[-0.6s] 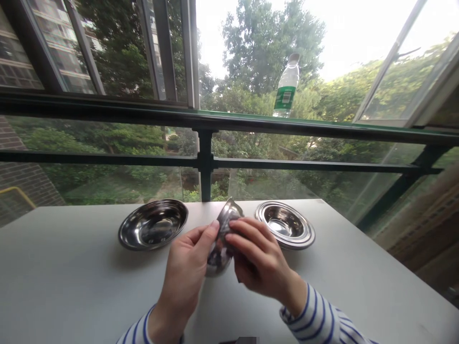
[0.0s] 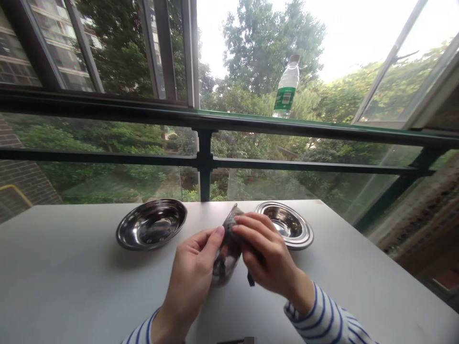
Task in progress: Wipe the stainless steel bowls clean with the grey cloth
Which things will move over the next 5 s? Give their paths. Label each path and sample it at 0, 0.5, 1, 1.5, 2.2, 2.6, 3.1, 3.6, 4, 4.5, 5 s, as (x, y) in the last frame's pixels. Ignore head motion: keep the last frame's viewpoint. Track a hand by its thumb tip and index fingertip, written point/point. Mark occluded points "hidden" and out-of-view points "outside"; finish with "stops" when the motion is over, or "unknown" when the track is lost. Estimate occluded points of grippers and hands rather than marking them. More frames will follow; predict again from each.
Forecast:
small stainless steel bowl: (227, 248) (228, 245) (224, 240) (229, 251) (224, 245) (223, 235) (221, 236) (221, 243) (226, 245) (231, 249) (231, 248)
grey cloth: (239, 237) (237, 237) (228, 231) (241, 238) (225, 238) (221, 239) (221, 238) (224, 238) (232, 236) (253, 250) (256, 250)
left hand: (226, 230)/(230, 242) (229, 231)/(233, 237) (223, 226)/(222, 219) (228, 231)/(234, 237) (221, 227)/(226, 228) (218, 222)/(222, 222) (217, 223)/(219, 220) (215, 225)/(221, 234) (230, 231)/(235, 235) (231, 231)/(235, 245) (229, 232)/(233, 235)
right hand: (245, 243)/(232, 228) (244, 247)/(230, 232) (230, 267)/(215, 247) (248, 242)/(234, 227) (235, 262)/(222, 242) (227, 289)/(209, 271) (227, 282)/(211, 262) (237, 263)/(223, 240) (245, 250)/(230, 232) (252, 236)/(239, 221) (255, 227)/(243, 214)

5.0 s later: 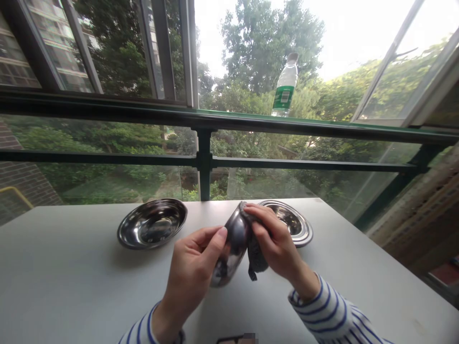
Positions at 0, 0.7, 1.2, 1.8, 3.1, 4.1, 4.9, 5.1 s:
small stainless steel bowl: (231, 247) (226, 248) (225, 249) (222, 251) (228, 248) (224, 252) (222, 253) (225, 249)
left hand: (229, 231)/(232, 234) (221, 226)/(225, 233) (216, 220)/(217, 232) (216, 221)/(216, 230) (229, 229)/(235, 235) (223, 225)/(230, 236) (225, 227)/(225, 243) (220, 224)/(217, 242)
right hand: (254, 226)/(242, 213) (250, 243)/(236, 223) (255, 228)/(243, 211) (251, 234)/(238, 214) (252, 234)/(238, 218) (256, 229)/(243, 215) (250, 239)/(235, 223) (257, 225)/(244, 210)

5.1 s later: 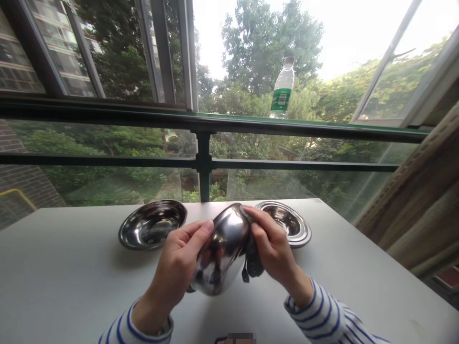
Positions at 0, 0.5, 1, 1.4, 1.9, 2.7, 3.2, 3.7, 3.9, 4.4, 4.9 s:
small stainless steel bowl: (222, 249) (221, 248) (217, 245) (220, 238) (226, 245) (224, 244) (217, 254) (216, 257) (214, 256) (218, 252) (219, 250)
grey cloth: (252, 254) (257, 251) (238, 245) (238, 242) (247, 241) (255, 251) (239, 250) (238, 253) (227, 247) (240, 248) (228, 239)
left hand: (218, 225)/(215, 242) (209, 219)/(211, 225) (213, 219)/(218, 225) (218, 228)/(221, 230) (226, 234)/(229, 245) (216, 224)/(219, 239) (216, 221)/(218, 229) (214, 219)/(219, 227) (213, 220)/(217, 227) (214, 220)/(220, 237) (218, 225)/(223, 235)
right hand: (255, 226)/(242, 211) (254, 225)/(243, 210) (240, 251)/(228, 223) (242, 251)/(228, 229) (252, 241)/(237, 222) (258, 220)/(244, 205) (241, 247)/(226, 222) (241, 249)/(225, 225) (233, 267)/(215, 242) (244, 244)/(227, 223) (236, 257)/(223, 232)

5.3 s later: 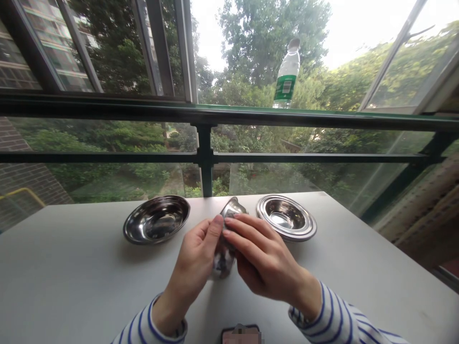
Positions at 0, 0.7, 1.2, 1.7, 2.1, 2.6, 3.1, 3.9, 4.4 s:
small stainless steel bowl: (226, 239) (230, 245) (230, 243) (226, 242) (223, 246) (227, 245) (228, 245) (231, 243) (224, 253)
grey cloth: (229, 234) (243, 236) (243, 235) (242, 233) (235, 233) (240, 236) (241, 232) (258, 248) (239, 236)
left hand: (223, 219)/(228, 233) (225, 223)/(225, 245) (234, 226)/(233, 243) (232, 223)/(228, 232) (225, 221)/(229, 220) (233, 226)/(234, 229) (231, 227)/(234, 236) (229, 226)/(231, 231) (235, 226)/(240, 220)
right hand: (239, 258)/(224, 234) (250, 241)/(234, 222) (250, 241)/(233, 221) (249, 243)/(233, 221) (244, 259)/(231, 234) (247, 245)/(233, 225) (251, 237)/(237, 219) (257, 216)/(245, 205) (247, 248)/(231, 225)

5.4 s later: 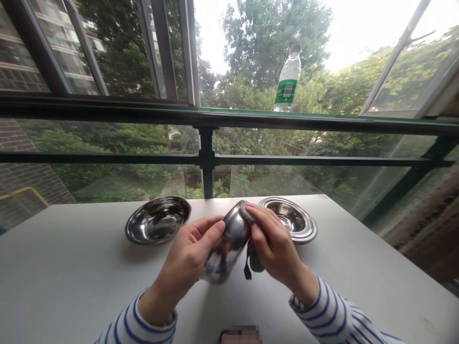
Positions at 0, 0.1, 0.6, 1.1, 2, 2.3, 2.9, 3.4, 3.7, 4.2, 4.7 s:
small stainless steel bowl: (227, 244) (225, 244) (224, 244) (225, 234) (227, 242) (229, 241) (226, 241) (224, 239) (220, 241) (225, 238) (221, 245)
grey cloth: (253, 245) (255, 246) (236, 233) (227, 235) (249, 236) (257, 247) (252, 248) (253, 247) (235, 236) (244, 231) (236, 233)
left hand: (229, 225)/(233, 219) (225, 222)/(230, 217) (226, 223)/(232, 217) (220, 217)/(226, 220) (225, 221)/(228, 238) (223, 220)/(226, 238) (216, 217)/(217, 233) (214, 214)/(217, 227) (220, 216)/(225, 225) (226, 221)/(232, 222) (226, 220)/(230, 224)
right hand: (254, 231)/(242, 211) (255, 230)/(242, 211) (246, 249)/(231, 228) (239, 259)/(223, 237) (252, 234)/(240, 215) (255, 225)/(243, 211) (251, 228)/(242, 207) (254, 224)/(244, 204) (243, 249)/(233, 223) (250, 239)/(238, 217) (245, 244)/(232, 223)

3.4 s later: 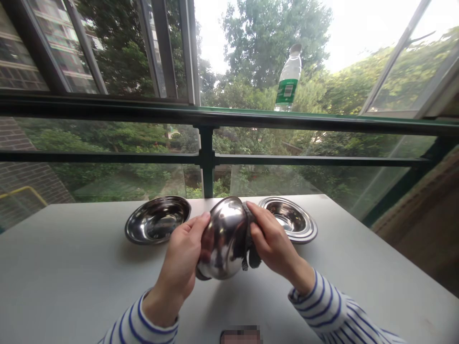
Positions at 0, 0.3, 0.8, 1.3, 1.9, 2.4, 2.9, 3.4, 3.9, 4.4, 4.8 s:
grey cloth: (253, 247) (236, 235) (244, 230) (237, 232) (254, 242) (239, 231) (242, 231) (239, 233) (256, 248) (256, 246) (258, 244)
left hand: (214, 214)/(217, 226) (221, 215)/(226, 225) (227, 220)/(232, 222) (227, 219)/(230, 223) (233, 226)/(240, 223) (226, 220)/(230, 225) (229, 224)/(236, 233) (232, 228)/(236, 227) (233, 228)/(236, 232) (231, 224)/(235, 226) (228, 223)/(233, 227)
right hand: (254, 224)/(245, 204) (244, 249)/(233, 222) (251, 238)/(238, 216) (246, 243)/(233, 222) (254, 231)/(242, 213) (248, 244)/(234, 222) (252, 241)/(239, 221) (248, 247)/(234, 226) (254, 232)/(241, 214) (255, 230)/(242, 213) (256, 226)/(244, 209)

